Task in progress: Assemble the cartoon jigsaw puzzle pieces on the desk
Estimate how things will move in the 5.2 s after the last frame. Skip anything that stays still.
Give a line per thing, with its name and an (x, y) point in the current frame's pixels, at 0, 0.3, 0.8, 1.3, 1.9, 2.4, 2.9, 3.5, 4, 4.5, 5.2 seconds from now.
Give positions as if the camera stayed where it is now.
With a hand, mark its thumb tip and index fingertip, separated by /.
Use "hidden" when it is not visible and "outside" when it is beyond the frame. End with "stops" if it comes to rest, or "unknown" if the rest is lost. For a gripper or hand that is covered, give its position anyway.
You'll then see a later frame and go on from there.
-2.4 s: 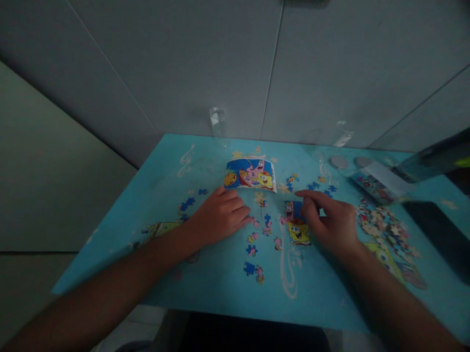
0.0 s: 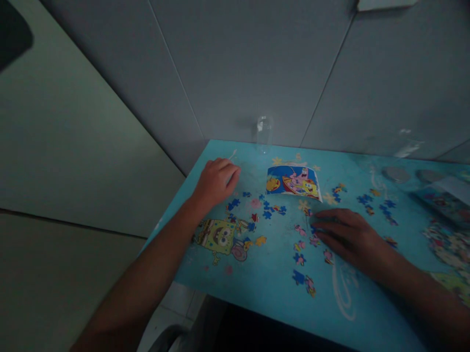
left hand: (239, 174)/(240, 175) (246, 182)/(247, 183) (240, 181)/(241, 184) (259, 201)/(268, 183) (273, 217)/(284, 199) (272, 216)/(283, 198) (271, 232)/(283, 212) (271, 239)/(281, 226) (269, 237)/(278, 227) (270, 237)/(278, 229) (310, 239)/(313, 222)
right hand: (323, 236)/(312, 227) (322, 236)/(312, 227) (325, 235)/(314, 227) (323, 235)/(312, 229) (324, 237)/(310, 226) (325, 237)/(311, 227) (360, 215)/(353, 208) (365, 211)/(356, 207) (364, 212)/(355, 208) (362, 212)/(354, 209) (358, 210)/(349, 210)

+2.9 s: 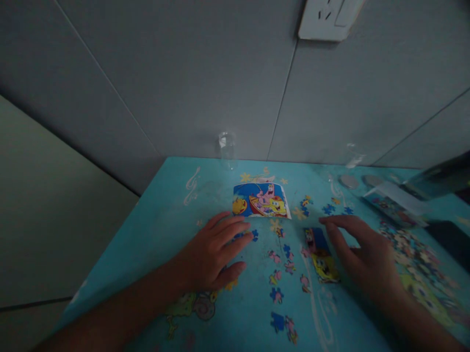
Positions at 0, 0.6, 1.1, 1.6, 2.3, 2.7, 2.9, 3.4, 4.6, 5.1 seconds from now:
blue and pink jigsaw piece: (287, 250) (287, 250) (287, 250) (287, 250) (287, 250) (287, 249) (292, 241) (304, 237) (303, 236) (303, 241)
left hand: (243, 267)/(255, 239) (244, 277)/(254, 256) (242, 274)/(251, 257) (242, 273)/(251, 260) (286, 263)/(287, 243) (290, 259)/(289, 249) (294, 248)/(294, 245) (302, 237)/(309, 237) (299, 235)/(302, 239) (302, 237)/(305, 241)
right hand: (328, 231)/(322, 224) (332, 227)/(324, 223) (332, 228)/(323, 224) (330, 229)/(322, 226) (326, 226)/(318, 226) (328, 225)/(319, 225) (328, 226)/(319, 228) (321, 229)/(314, 234) (317, 230)/(311, 236) (317, 231)/(311, 236)

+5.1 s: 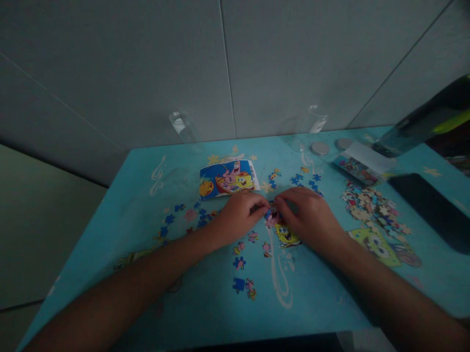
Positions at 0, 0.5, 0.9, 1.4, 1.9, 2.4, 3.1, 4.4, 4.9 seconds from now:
left hand: (267, 209)/(270, 212) (268, 209)/(271, 213) (268, 208)/(270, 212) (268, 209)/(270, 212) (268, 210)/(270, 212) (267, 210)/(271, 209) (270, 238)/(278, 222) (268, 233)/(272, 223) (270, 232)/(276, 220)

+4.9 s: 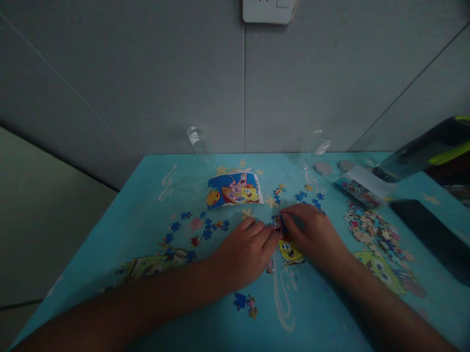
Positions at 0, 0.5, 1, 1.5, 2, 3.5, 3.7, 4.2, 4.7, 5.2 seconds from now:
left hand: (273, 247)/(279, 236) (275, 257)/(277, 241) (283, 264)/(282, 237) (281, 274)/(281, 238) (283, 276)/(278, 242) (294, 276)/(281, 236) (294, 271)/(283, 234) (295, 274)/(276, 239) (295, 279)/(272, 247) (296, 272)/(277, 238)

